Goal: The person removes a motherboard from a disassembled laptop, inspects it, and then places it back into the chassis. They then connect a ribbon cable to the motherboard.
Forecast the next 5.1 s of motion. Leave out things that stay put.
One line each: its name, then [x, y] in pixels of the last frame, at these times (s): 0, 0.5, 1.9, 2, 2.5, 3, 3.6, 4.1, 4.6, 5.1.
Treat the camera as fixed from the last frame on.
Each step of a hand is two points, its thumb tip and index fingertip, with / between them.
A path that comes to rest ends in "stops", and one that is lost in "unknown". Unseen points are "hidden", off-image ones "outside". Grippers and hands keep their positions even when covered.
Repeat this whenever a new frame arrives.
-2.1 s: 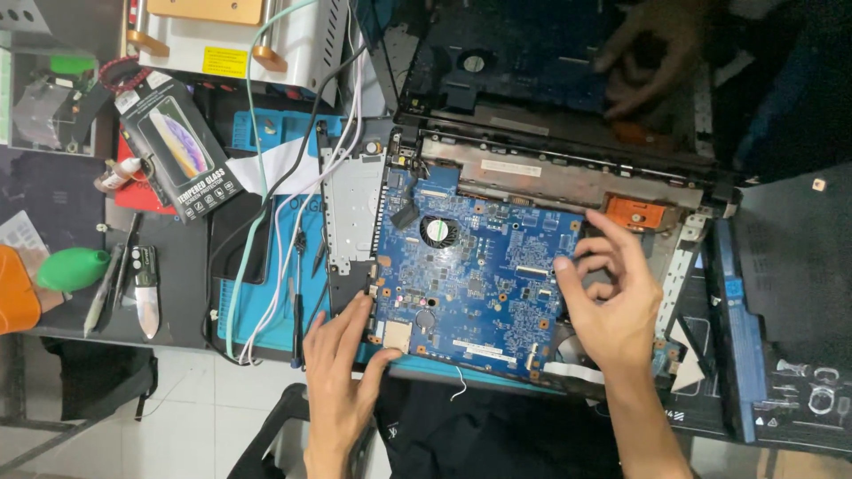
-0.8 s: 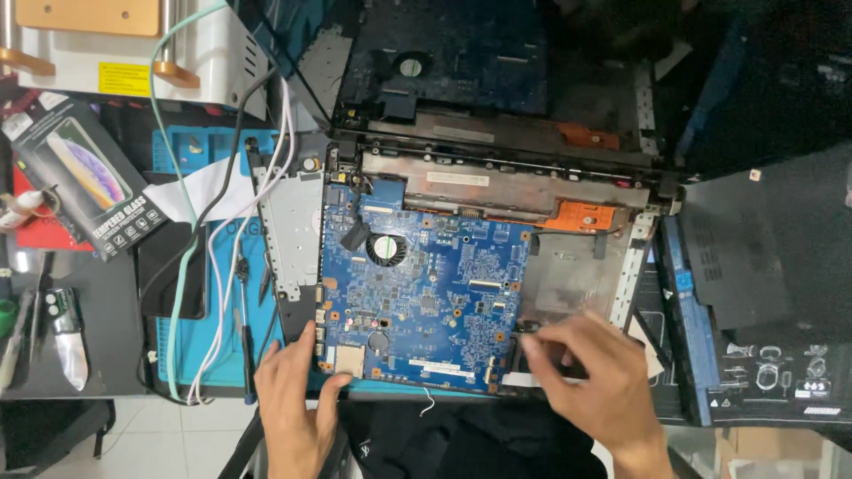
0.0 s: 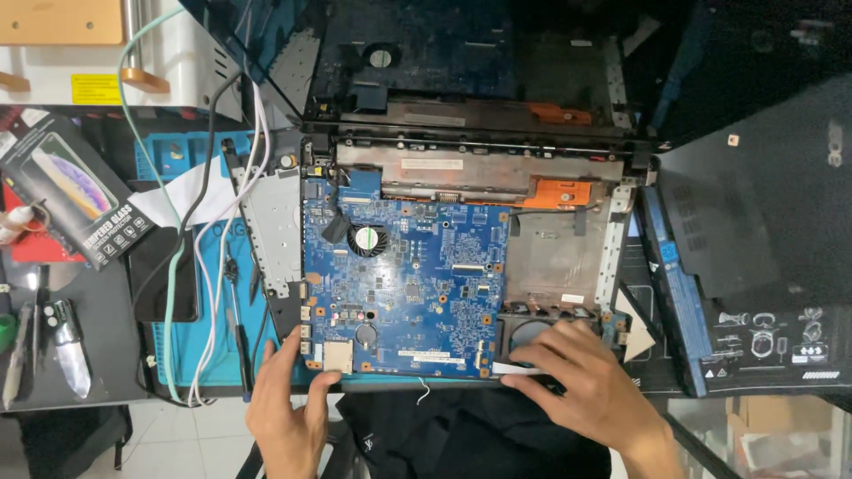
white ribbon cable: [519, 370] [524, 377] [509, 385] [501, 383] [491, 385] [490, 372] [492, 365] [490, 362] stops
right hand: [509, 383]/[519, 358] [518, 392]/[526, 366] [508, 394]/[506, 368] [508, 390]/[500, 362] [493, 394]/[482, 365] [500, 388]/[495, 362] [499, 380]/[497, 358] [497, 379]/[493, 356] [492, 379]/[490, 354] [487, 377]/[486, 357]

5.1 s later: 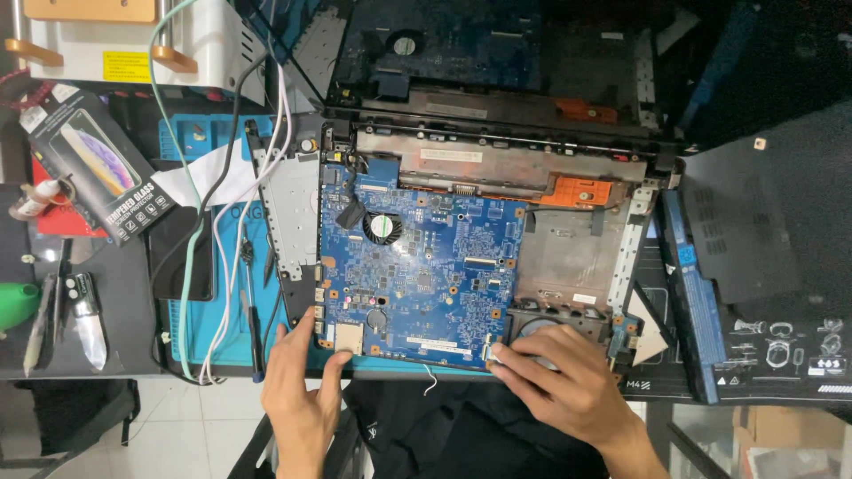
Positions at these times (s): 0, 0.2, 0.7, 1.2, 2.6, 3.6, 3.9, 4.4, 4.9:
left hand: [347, 349]/[310, 315] [346, 349]/[308, 316] [346, 350]/[307, 315] [345, 351]/[308, 316] [345, 352]/[307, 315] [324, 336]/[315, 325] stops
right hand: [496, 370]/[497, 349] [504, 367]/[497, 349] [503, 372]/[478, 345] [514, 371]/[483, 353] [488, 358]/[485, 329] [473, 345]/[500, 284] [479, 343]/[512, 273] [485, 328]/[508, 271] [483, 330]/[504, 270]

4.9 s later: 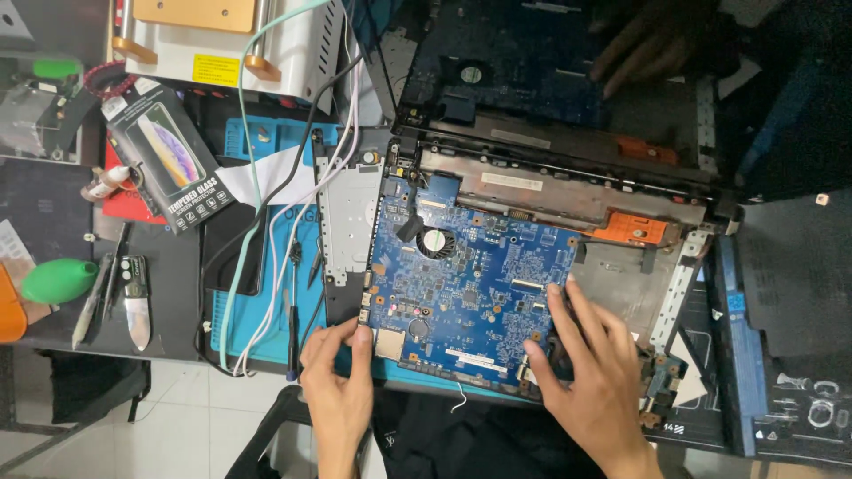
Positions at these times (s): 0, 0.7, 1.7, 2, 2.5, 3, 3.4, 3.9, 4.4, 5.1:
black display cable with connector: [410, 229] [410, 229] [408, 230] [411, 225] [442, 191] [441, 192] [441, 191] [442, 192] stops
left hand: [364, 331]/[359, 325] [365, 317]/[346, 287] [426, 238]/[407, 213] [417, 228]/[409, 220] [425, 193]/[431, 187] [422, 196]/[430, 188] [418, 201]/[431, 190] [409, 208]/[432, 188] [415, 212]/[431, 190] [416, 214]/[431, 197]
right hand: [526, 348]/[554, 291] [528, 348]/[552, 291] [455, 270]/[459, 219] [451, 265]/[452, 217] stops

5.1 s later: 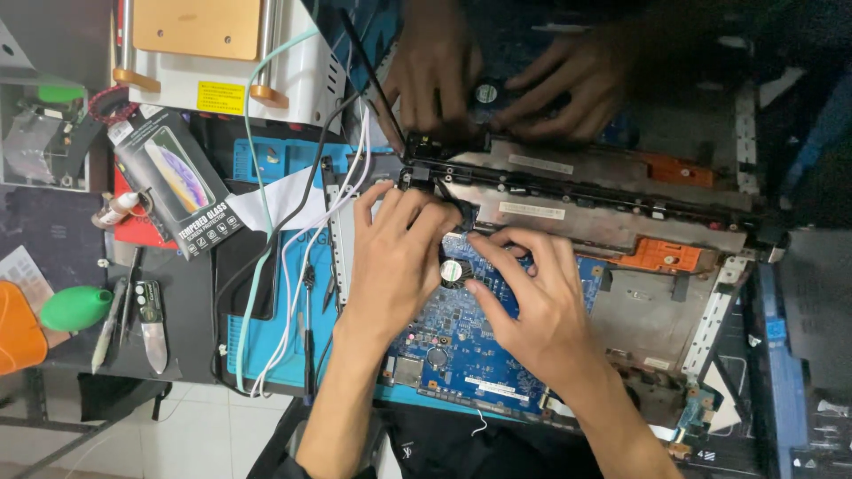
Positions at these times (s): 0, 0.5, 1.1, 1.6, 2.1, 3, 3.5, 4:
left hand: [437, 234]/[454, 219] [433, 247]/[456, 218] [426, 241]/[449, 221] [417, 250]/[444, 221] [430, 233]/[443, 212] [424, 255]/[454, 216] [434, 236]/[455, 210] [428, 254]/[457, 212]

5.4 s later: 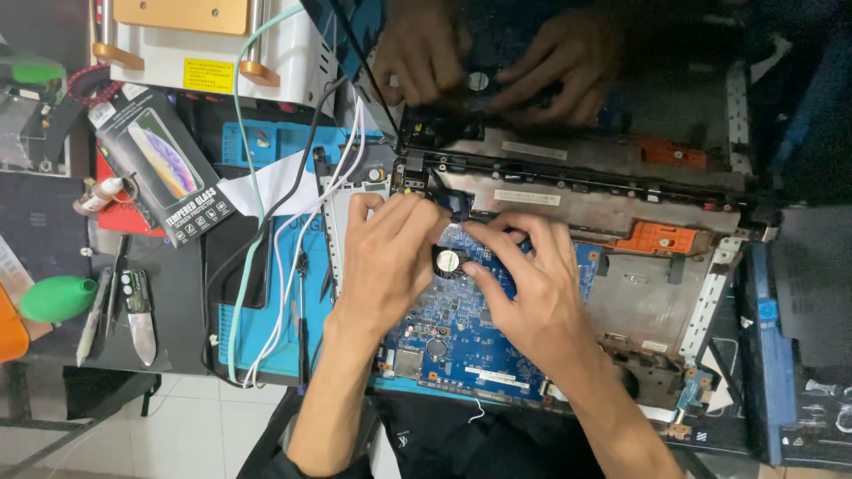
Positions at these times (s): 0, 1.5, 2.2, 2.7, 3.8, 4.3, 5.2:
left hand: [429, 233]/[438, 227] [425, 215]/[426, 204] [436, 226]/[440, 213] [419, 236]/[443, 209] [421, 242]/[446, 215] [421, 233]/[438, 212] [424, 235]/[440, 205]

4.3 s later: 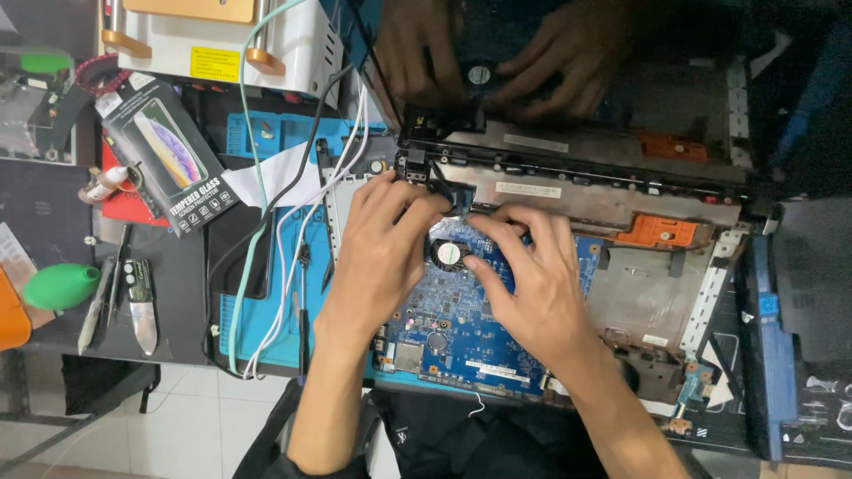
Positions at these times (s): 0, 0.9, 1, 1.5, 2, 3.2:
left hand: [425, 225]/[443, 203] [428, 227]/[445, 197] [426, 225]/[445, 197] [423, 221]/[448, 196] [423, 227]/[444, 199] [444, 242]/[453, 225]
right hand: [468, 261]/[473, 219] [470, 261]/[474, 218] [469, 260]/[472, 218] [468, 259]/[472, 218] [468, 260]/[474, 217] [483, 235]/[491, 216]

